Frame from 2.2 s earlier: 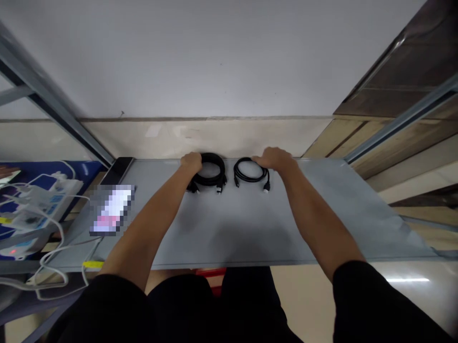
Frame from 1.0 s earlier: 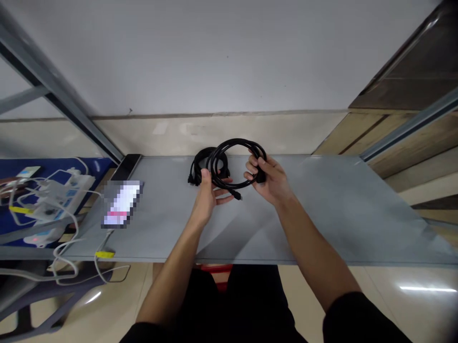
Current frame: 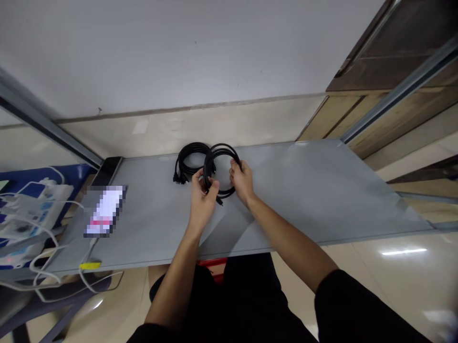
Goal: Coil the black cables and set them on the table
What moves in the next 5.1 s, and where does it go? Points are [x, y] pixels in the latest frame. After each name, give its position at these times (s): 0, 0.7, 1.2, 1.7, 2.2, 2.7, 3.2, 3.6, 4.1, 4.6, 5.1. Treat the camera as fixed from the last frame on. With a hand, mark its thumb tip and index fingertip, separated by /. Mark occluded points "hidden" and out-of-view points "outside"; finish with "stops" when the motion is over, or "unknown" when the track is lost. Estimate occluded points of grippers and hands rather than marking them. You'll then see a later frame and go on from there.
black HDMI cable: [223, 171] [214, 174] [204, 190] [207, 200] [193, 202] [202, 204] [214, 208] [215, 198] [218, 194] [225, 184] [236, 155]
left hand: [219, 178]/[208, 172] [147, 176]/[158, 171] [189, 173]/[202, 179] [217, 196]/[213, 180] [175, 198]/[177, 198] [186, 197]/[187, 190] [208, 188]/[215, 183] [203, 179]/[209, 177] [208, 177]/[214, 173] [207, 172]/[213, 167] [196, 176]/[192, 167]
right hand: [229, 156]/[229, 168] [273, 143]/[264, 152] [228, 180]/[228, 175] [205, 209]/[208, 193] [216, 192]/[215, 191] [208, 187]/[212, 187] [208, 184]/[211, 179] [218, 173]/[210, 173] [221, 169]/[223, 177] [230, 160]/[225, 165] [245, 136]/[243, 145]

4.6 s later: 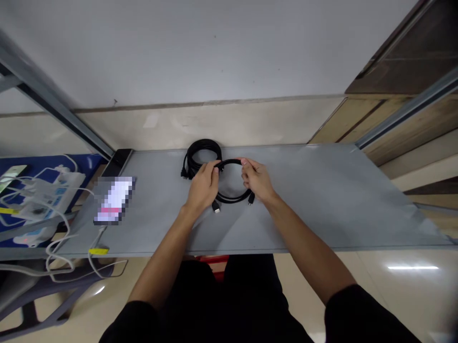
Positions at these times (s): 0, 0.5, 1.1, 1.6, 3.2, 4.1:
black HDMI cable: [233, 181] [245, 153] stops
black HDMI cable: [204, 154] [204, 154] [197, 152] [215, 147] [220, 159] [219, 177]
left hand: [215, 168]/[221, 163] [203, 171]/[200, 162] [198, 166]/[197, 161] [214, 170]/[212, 165] [172, 154]/[170, 146] [184, 157]/[189, 164]
right hand: [240, 157]/[233, 162] [255, 134]/[252, 143] [256, 150]/[250, 148] [228, 174]/[222, 162] [264, 146]/[256, 154] [257, 159]/[252, 162]

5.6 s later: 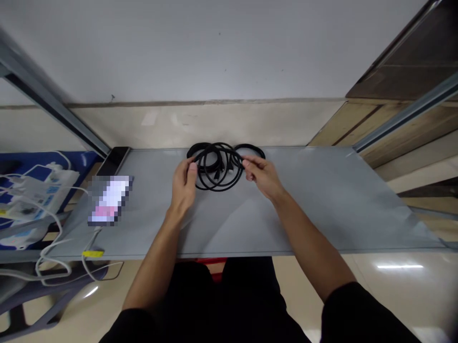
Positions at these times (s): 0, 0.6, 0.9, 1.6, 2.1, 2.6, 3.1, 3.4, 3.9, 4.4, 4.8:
black HDMI cable: [218, 167] [223, 187] [219, 187] [230, 182] [227, 183] [229, 190] [224, 186] [221, 183] [216, 182] [214, 187] [213, 190]
left hand: [196, 164]/[199, 160] [214, 174]/[214, 161] [210, 170]/[214, 163] [214, 189]/[220, 164] [212, 170]/[215, 168] [217, 172]/[221, 169] [213, 166]/[217, 167] [209, 163]/[211, 166] [201, 168]/[207, 161] [206, 165]/[210, 164] [204, 167]/[208, 168]
right hand: [242, 161]/[239, 159] [232, 169]/[232, 166] [230, 173]/[235, 176] [241, 159]/[232, 158] [235, 166]/[227, 161] [237, 163]/[231, 168] [236, 163]/[235, 169] [237, 163]/[238, 169] [225, 173]/[227, 164] [226, 173]/[224, 172] [226, 176]/[222, 170]

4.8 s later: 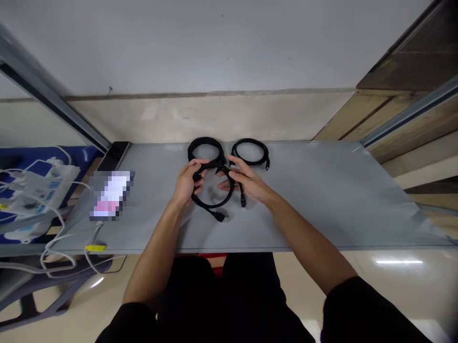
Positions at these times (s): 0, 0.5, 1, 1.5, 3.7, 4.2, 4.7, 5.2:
black HDMI cable: [213, 185] [232, 162] [229, 162] [231, 175] [232, 176] [231, 184] [246, 157] [250, 153]
left hand: [204, 162]/[208, 163] [231, 178]/[224, 179] [225, 174]/[221, 175] [222, 172]/[219, 177] [219, 179]/[216, 184] [219, 164]/[220, 175] [212, 167]/[215, 167] [213, 171]/[218, 173]
right hand: [227, 171]/[223, 165] [247, 151]/[248, 154] [242, 155]/[240, 150] [238, 158]/[233, 151] unknown

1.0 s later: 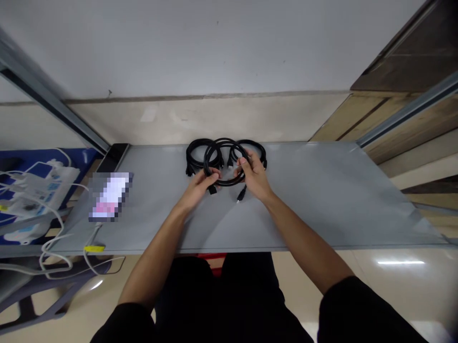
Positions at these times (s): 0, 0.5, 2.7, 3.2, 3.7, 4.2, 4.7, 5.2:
black HDMI cable: [225, 163] [228, 176] [230, 176] [228, 184] [244, 159] [248, 155] stops
black HDMI cable: [203, 152] [203, 152] [203, 152] [203, 152] [203, 152] [203, 152] [203, 152] [195, 147]
left hand: [222, 175]/[219, 176] [219, 173]/[217, 178] [217, 180]/[215, 185] [217, 165]/[218, 176] [210, 168]/[213, 168] [211, 172]/[216, 174] [194, 153]/[188, 150] [184, 142]/[184, 140]

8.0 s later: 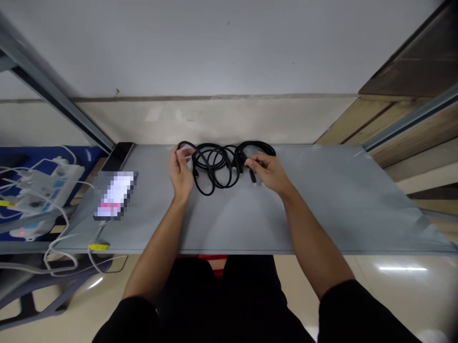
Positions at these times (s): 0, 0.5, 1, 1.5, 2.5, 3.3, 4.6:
black HDMI cable: [217, 170] [219, 169] [212, 174] [216, 182] [234, 177] [218, 183] [226, 183]
left hand: [180, 147]/[186, 146] [161, 143]/[174, 149] [207, 154]/[213, 164] [231, 183]/[231, 178] [215, 180]/[220, 178] [213, 160]/[218, 163] [213, 175]/[217, 169]
right hand: [244, 161]/[246, 168] [280, 148]/[260, 140] [237, 172]/[234, 165] [218, 185]/[230, 178] [243, 157]/[236, 151] [229, 167]/[235, 172] [232, 163]/[228, 167]

